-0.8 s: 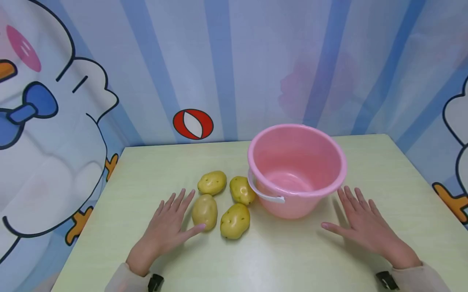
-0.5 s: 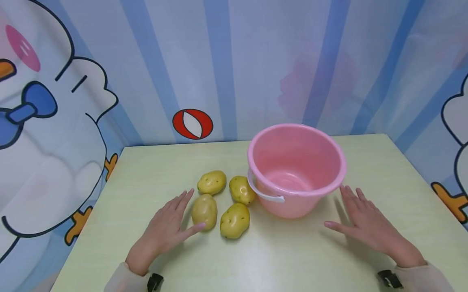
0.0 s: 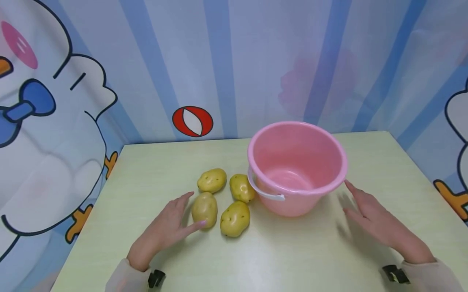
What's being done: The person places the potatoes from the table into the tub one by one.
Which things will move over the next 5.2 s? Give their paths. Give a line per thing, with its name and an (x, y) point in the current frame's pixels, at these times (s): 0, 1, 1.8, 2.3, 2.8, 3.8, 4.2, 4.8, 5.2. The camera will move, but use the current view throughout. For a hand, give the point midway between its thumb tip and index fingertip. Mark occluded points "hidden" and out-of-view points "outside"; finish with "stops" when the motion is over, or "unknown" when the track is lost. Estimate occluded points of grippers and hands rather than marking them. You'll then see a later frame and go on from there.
smooth tan potato: (204, 210) (204, 210) (205, 209) (205, 210) (207, 209) (200, 203) (197, 191) (201, 177) (215, 164)
left hand: (202, 201) (205, 201) (207, 198) (208, 197) (210, 198) (203, 194) (201, 184) (205, 169) (218, 157)
right hand: (335, 187) (341, 151) (328, 142) (326, 137) stops

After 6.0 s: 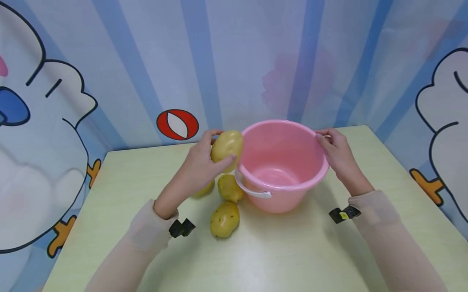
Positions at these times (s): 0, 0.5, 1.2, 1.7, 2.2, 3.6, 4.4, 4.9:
smooth tan potato: (227, 150) (238, 146) (250, 144) (262, 178) stops
left hand: (229, 143) (239, 140) (251, 140) (254, 140) (248, 139) (220, 142) (212, 159) (210, 169)

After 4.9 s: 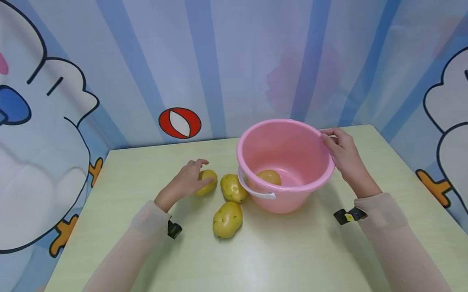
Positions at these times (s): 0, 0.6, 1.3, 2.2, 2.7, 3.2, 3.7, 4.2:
yellow spotted potato: (205, 182) (207, 179) (207, 176) (196, 167) (197, 161) (197, 159) hidden (238, 146)
left hand: (212, 169) (214, 176) (211, 173) (205, 163) (205, 158) (211, 153) (222, 147) (240, 142)

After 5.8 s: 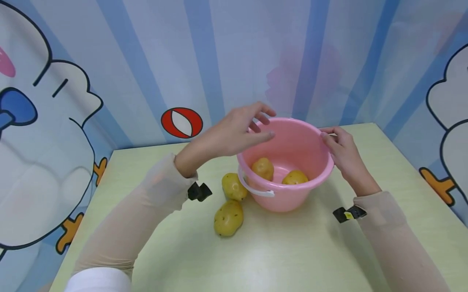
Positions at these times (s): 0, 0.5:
left hand: (271, 128) (257, 127)

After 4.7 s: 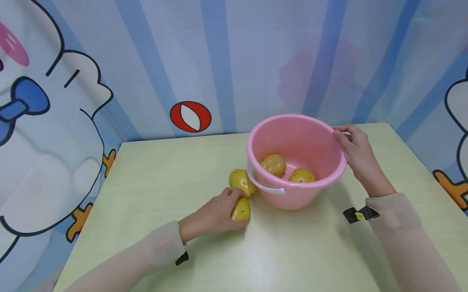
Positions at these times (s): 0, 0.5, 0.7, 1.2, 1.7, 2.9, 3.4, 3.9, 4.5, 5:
large yellow spotted potato: (238, 211) (234, 207) (233, 201) (229, 185) (227, 166) (249, 133) (268, 128) (285, 133) (273, 174) (273, 174)
left hand: (245, 205) (241, 199) (239, 193) (234, 179) (233, 162) (255, 131) (273, 127) (285, 126) (275, 124) (264, 122)

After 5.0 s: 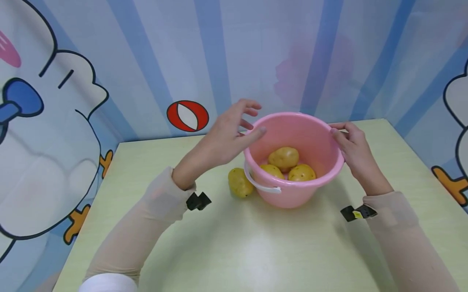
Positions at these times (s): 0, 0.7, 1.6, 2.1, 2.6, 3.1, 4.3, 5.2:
glossy yellow potato: (241, 182) (241, 182) (241, 182) (241, 182) (243, 182) (245, 181) (226, 161) (227, 138)
left hand: (261, 121) (242, 123) (234, 144) (241, 161) (247, 175) (248, 180) (232, 160) (234, 138)

